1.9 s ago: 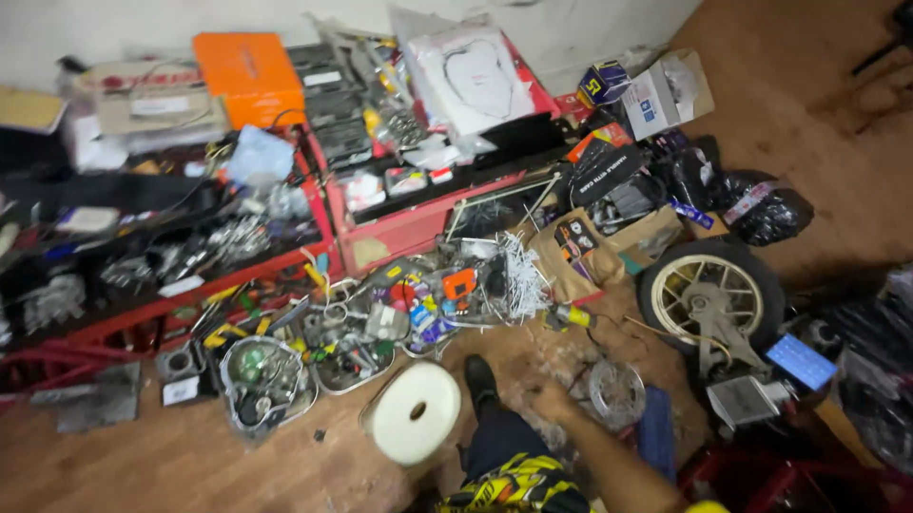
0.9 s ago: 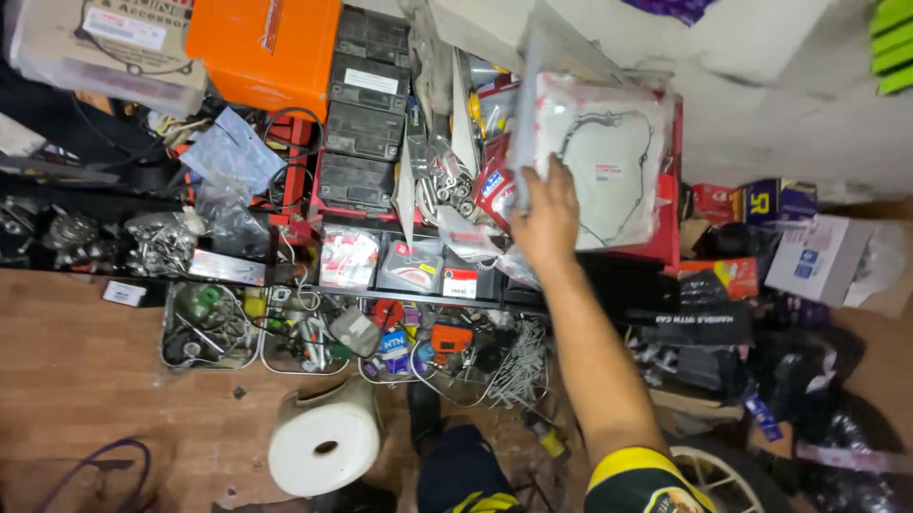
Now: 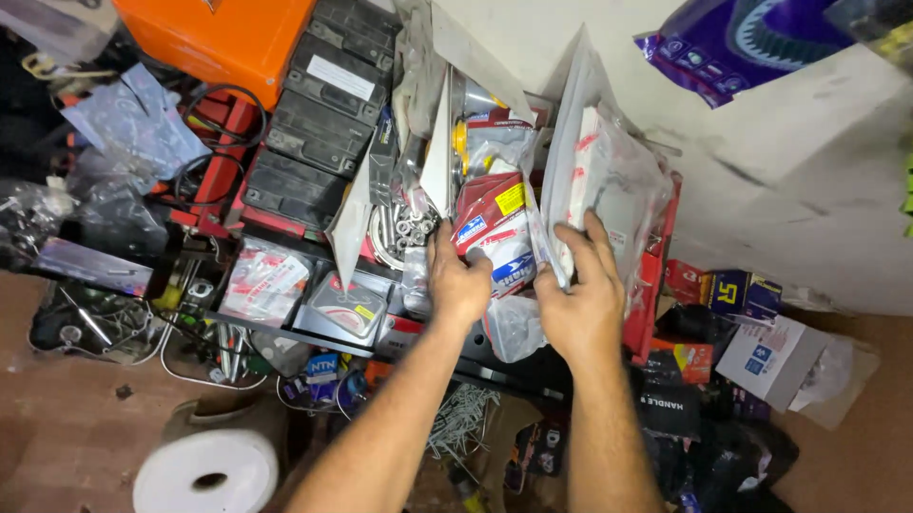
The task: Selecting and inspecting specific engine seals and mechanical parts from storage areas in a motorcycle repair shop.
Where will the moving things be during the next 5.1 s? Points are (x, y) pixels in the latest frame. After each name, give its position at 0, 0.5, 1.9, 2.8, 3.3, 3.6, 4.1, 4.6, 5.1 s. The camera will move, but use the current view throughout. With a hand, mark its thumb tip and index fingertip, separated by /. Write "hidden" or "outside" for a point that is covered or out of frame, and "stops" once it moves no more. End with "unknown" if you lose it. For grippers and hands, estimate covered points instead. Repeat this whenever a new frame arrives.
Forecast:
stack of bagged engine gaskets: (606, 188) (602, 180) (594, 173) (598, 173) (596, 176) (578, 228) (529, 284) (529, 284) (576, 224)
red, white and blue parts packet: (494, 232) (489, 233) hidden hidden hidden (440, 255) stops
small clear parts bag: hidden hidden (379, 299) (414, 260) (417, 259) (393, 309) (292, 362) (290, 383) (388, 319)
left hand: (486, 258)/(454, 225) (523, 303)/(498, 259) (466, 289)/(473, 278) (401, 236)/(414, 230) (405, 254)/(408, 241) (386, 330)/(381, 272) (275, 381)/(270, 358) (288, 418)/(278, 398) (382, 358)/(389, 317)
right hand: (548, 271)/(559, 232) (549, 273)/(566, 237) (536, 257)/(532, 234) (539, 258)/(534, 235) (528, 260)/(524, 238) (438, 287)/(455, 243) (281, 409)/(277, 387) (377, 327)/(369, 310) (483, 279)/(489, 270)

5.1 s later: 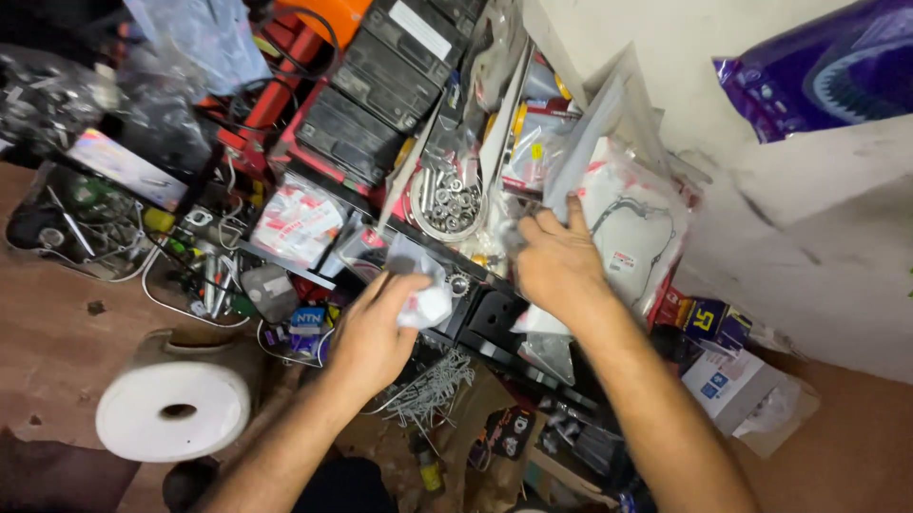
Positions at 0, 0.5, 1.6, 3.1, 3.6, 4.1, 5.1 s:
stack of bagged engine gaskets: (628, 228) (667, 191) (674, 194) (681, 197) (723, 213) (751, 238) (720, 259)
white card-backed package: (498, 128) (498, 128) (498, 128) (498, 128) (498, 128) (551, 102) (574, 140)
pack of yellow-capped parts: (519, 126) (519, 126) (519, 126) (519, 126) (519, 126) (546, 137) (614, 78)
left hand: (411, 322)/(427, 283) (527, 290)/(509, 254) (543, 283)/(539, 255) (520, 257)/(514, 237) (463, 248)/(477, 222) (493, 169)/(523, 168) (486, 220)/(484, 216)
right hand: (518, 264)/(524, 256) (606, 280)/(598, 261) (614, 266)/(623, 268) (612, 264)/(611, 259) (614, 267)/(614, 269) (611, 276)/(609, 272) (552, 260)/(558, 247)

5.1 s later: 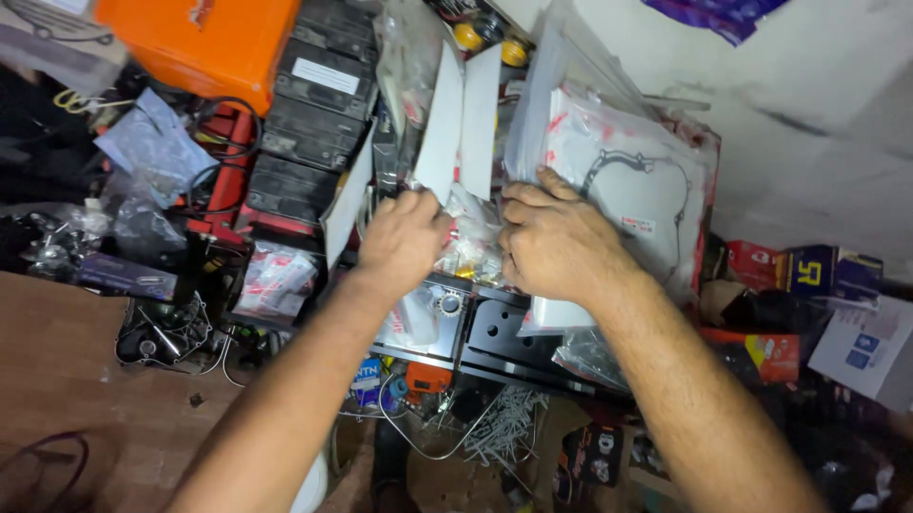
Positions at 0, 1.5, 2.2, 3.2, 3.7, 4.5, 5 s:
stack of bagged engine gaskets: (621, 192) outside hidden hidden hidden hidden hidden
left hand: (443, 232)/(440, 228) outside outside outside outside outside outside
right hand: (500, 252)/(507, 237) outside outside outside outside outside outside

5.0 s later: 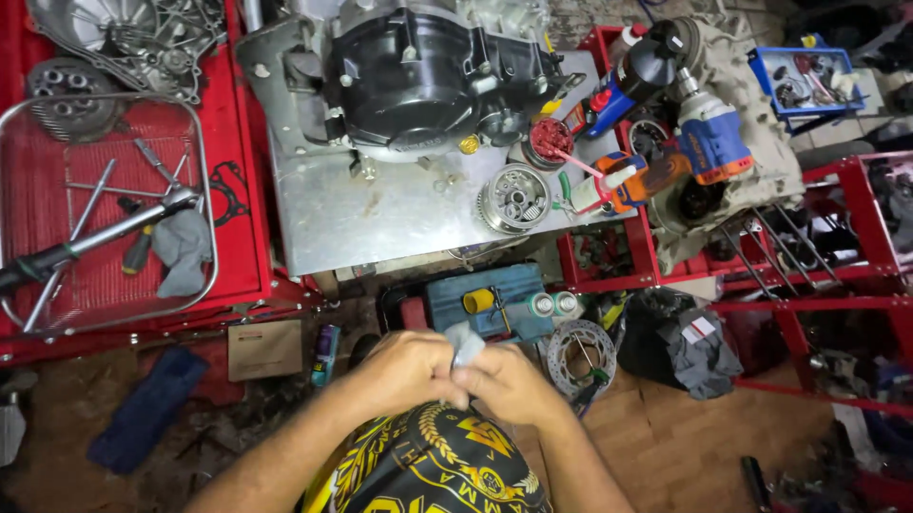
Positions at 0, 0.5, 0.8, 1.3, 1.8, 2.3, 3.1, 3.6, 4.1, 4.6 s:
small seal bag with white label: (462, 346) (467, 361) (501, 359) (522, 367) (526, 363) (515, 354) (511, 357) (484, 341) (457, 354) (439, 333)
black rubber seal: hidden hidden hidden hidden hidden hidden hidden hidden (457, 356) (437, 332)
left hand: (466, 400)/(436, 381) (452, 373)/(442, 375) (500, 383)/(488, 390) (530, 414)/(496, 402) (522, 398)/(515, 392) (513, 384)/(495, 387) (507, 383)/(503, 380) (459, 346)/(455, 341) (441, 345)/(435, 336) (418, 321)/(413, 314)
right hand: (456, 372)/(461, 379) (494, 389)/(499, 378) (498, 397)/(511, 376) (525, 396)/(525, 398) (535, 392)/(527, 396) (512, 385)/(518, 384) (506, 391)/(516, 381) (486, 366)/(517, 372) (479, 338)/(493, 356) (448, 321)/(469, 333)

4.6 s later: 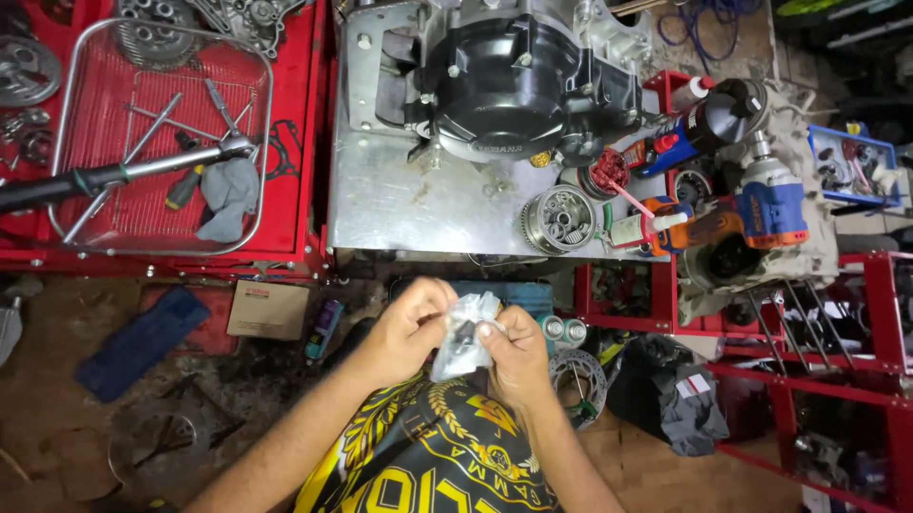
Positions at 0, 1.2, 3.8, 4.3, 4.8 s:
black rubber seal: (464, 335) (374, 275) hidden hidden hidden
left hand: (447, 320)/(444, 312) (365, 285)/(379, 259) unknown
right hand: (476, 326)/(494, 343) (443, 332)/(443, 327) outside outside outside

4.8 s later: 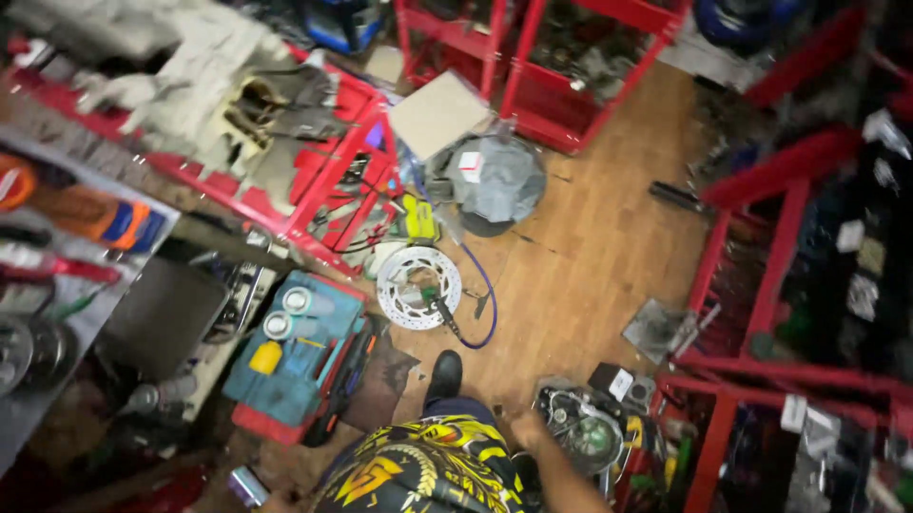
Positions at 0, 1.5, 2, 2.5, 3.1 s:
black rubber seal: hidden (285, 506) outside outside outside
left hand: (325, 489)/(315, 488) (298, 504)/(300, 503) outside outside outside

